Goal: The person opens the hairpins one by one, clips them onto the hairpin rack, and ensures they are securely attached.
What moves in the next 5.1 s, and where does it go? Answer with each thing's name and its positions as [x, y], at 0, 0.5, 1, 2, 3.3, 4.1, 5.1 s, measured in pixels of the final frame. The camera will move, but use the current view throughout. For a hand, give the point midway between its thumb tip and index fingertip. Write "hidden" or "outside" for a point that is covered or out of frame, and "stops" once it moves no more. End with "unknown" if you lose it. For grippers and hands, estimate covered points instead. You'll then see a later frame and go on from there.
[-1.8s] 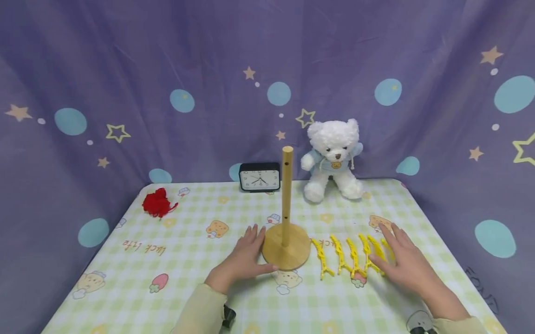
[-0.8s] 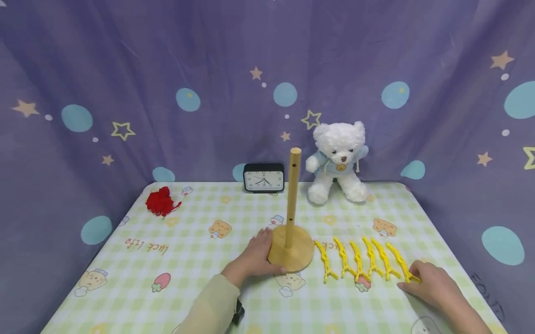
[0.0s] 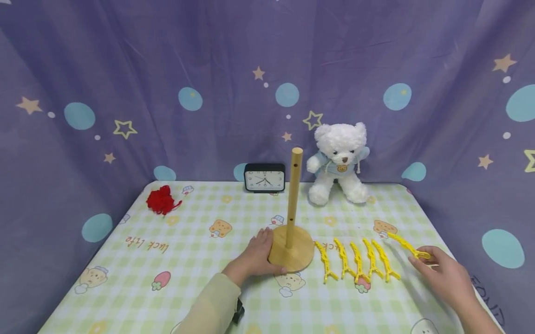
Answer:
yellow hairpin: [408, 246] [371, 229] [334, 226] [292, 232] stops
right hand: [406, 254] [377, 235] [342, 232] [299, 233] [333, 237] [371, 250] [382, 273]

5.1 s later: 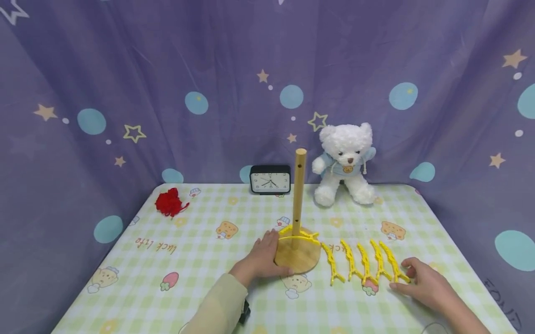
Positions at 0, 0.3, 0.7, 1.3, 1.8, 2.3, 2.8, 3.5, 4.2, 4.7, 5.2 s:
yellow hairpin: [392, 260] [392, 260] [393, 261] [395, 255] [384, 238] [370, 232] [348, 227] [316, 228] [299, 230] stops
right hand: [389, 275] [390, 284] [389, 283] [391, 269] [389, 248] [378, 237] [358, 230] [324, 230] [307, 231] [309, 232] [327, 239]

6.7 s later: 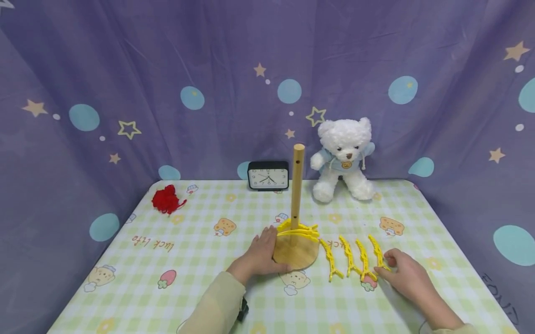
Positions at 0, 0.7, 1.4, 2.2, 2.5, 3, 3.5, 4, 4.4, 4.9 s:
yellow hairpin: [378, 253] [379, 255] [379, 244] [360, 224] [343, 224] [324, 221] [301, 222] [296, 225] stops
right hand: [373, 264] [374, 271] [376, 259] [365, 233] [355, 230] [334, 225] [311, 223] [307, 225] [313, 226] [339, 236]

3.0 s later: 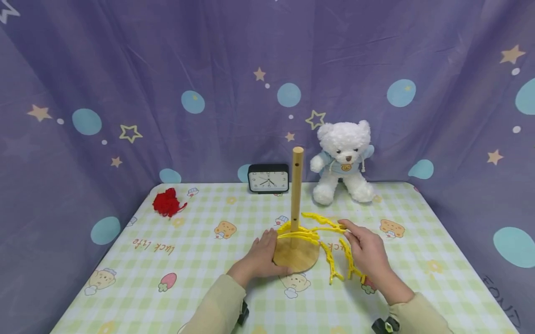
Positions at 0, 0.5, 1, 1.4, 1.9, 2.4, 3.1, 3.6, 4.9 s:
yellow hairpin: [324, 223] [300, 224] [296, 227] stops
yellow hairpin: [363, 278] [363, 278] [363, 278] [363, 278] [363, 278] [363, 278] [363, 278] [367, 259] [368, 254]
right hand: [334, 227] [311, 225] [307, 227] [313, 228] [339, 238] [353, 247] [359, 268] [357, 277] [362, 269]

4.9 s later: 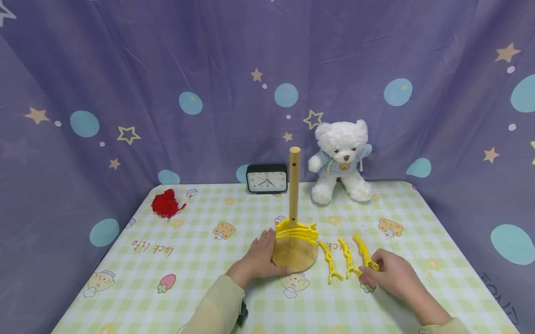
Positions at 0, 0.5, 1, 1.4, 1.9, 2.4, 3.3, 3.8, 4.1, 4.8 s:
yellow hairpin: [364, 252] [358, 228] [342, 219] [328, 218] [310, 220] [295, 221] [296, 226] stops
right hand: [361, 268] [357, 243] [349, 230] [338, 224] [320, 222] [306, 222] [315, 226] [336, 245] [340, 261] [342, 274]

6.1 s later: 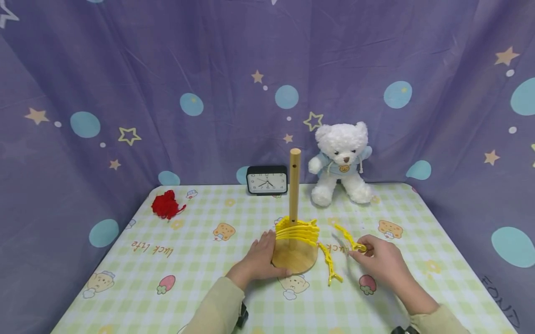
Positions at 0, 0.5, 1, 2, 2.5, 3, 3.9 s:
yellow hairpin: [349, 238] [337, 218] [313, 218] [296, 224] stops
right hand: [346, 249] [347, 224] [324, 220] [309, 221] [323, 245] [324, 272] [328, 274]

